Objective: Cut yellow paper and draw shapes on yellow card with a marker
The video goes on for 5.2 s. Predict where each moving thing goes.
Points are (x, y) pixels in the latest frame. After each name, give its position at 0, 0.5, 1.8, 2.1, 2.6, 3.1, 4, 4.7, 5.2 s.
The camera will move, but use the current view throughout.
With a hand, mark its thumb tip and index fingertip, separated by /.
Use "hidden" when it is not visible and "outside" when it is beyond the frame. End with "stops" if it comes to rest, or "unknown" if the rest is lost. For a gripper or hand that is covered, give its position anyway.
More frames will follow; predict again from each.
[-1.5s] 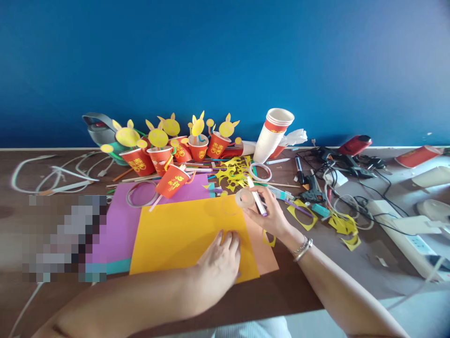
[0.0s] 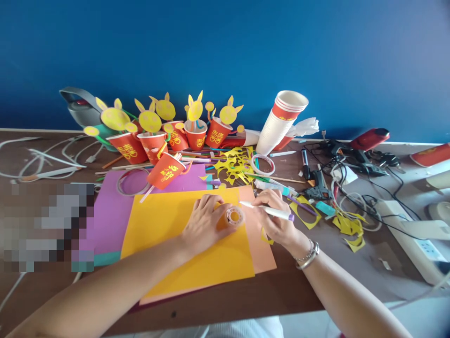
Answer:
white marker with purple end: (271, 211) (265, 211) (257, 223) (258, 231) (256, 233) (254, 234) (255, 229) (253, 208) (240, 195)
right hand: (257, 205)/(255, 210) (252, 211)/(254, 213) (251, 220)/(252, 223) (250, 222)/(254, 229) (248, 220)/(253, 229) (247, 221)/(251, 229) (247, 221)/(249, 226) (246, 209)/(249, 212) (237, 205)/(243, 205)

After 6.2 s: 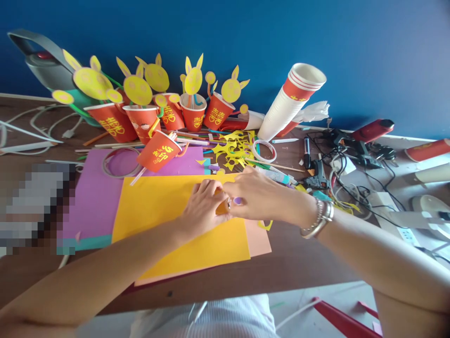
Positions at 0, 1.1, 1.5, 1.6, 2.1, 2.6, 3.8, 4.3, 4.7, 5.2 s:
white marker with purple end: (236, 201) (248, 224) (233, 199) (236, 185) (273, 189) (254, 199) (248, 204) (247, 205) stops
small clear tape roll: (229, 205) (232, 202) (233, 206) (234, 207) (236, 203) (239, 203) (237, 212) (235, 214) stops
left hand: (229, 212)/(228, 198) (233, 213)/(234, 193) (230, 212)/(228, 198) (232, 212)/(228, 197) (234, 214)/(232, 193) (227, 230)/(231, 191) (236, 221)/(229, 206) (231, 226)/(232, 201) (235, 228)/(232, 202) (234, 230)/(233, 202)
right hand: (234, 202)/(239, 203) (242, 209)/(241, 213) (232, 200)/(234, 199) (231, 193)/(237, 195) (257, 186)/(251, 185) (243, 213)/(244, 196) (242, 222)/(235, 205) (237, 224)/(236, 205) (236, 225)/(236, 206) (243, 224)/(236, 204)

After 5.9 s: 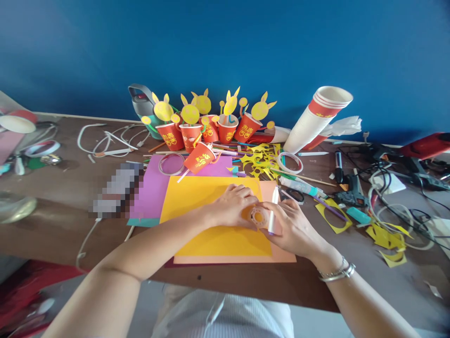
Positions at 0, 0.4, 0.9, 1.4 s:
left hand: (259, 230)/(258, 206) (260, 231)/(258, 206) (256, 230)/(257, 205) (107, 189)/(101, 182)

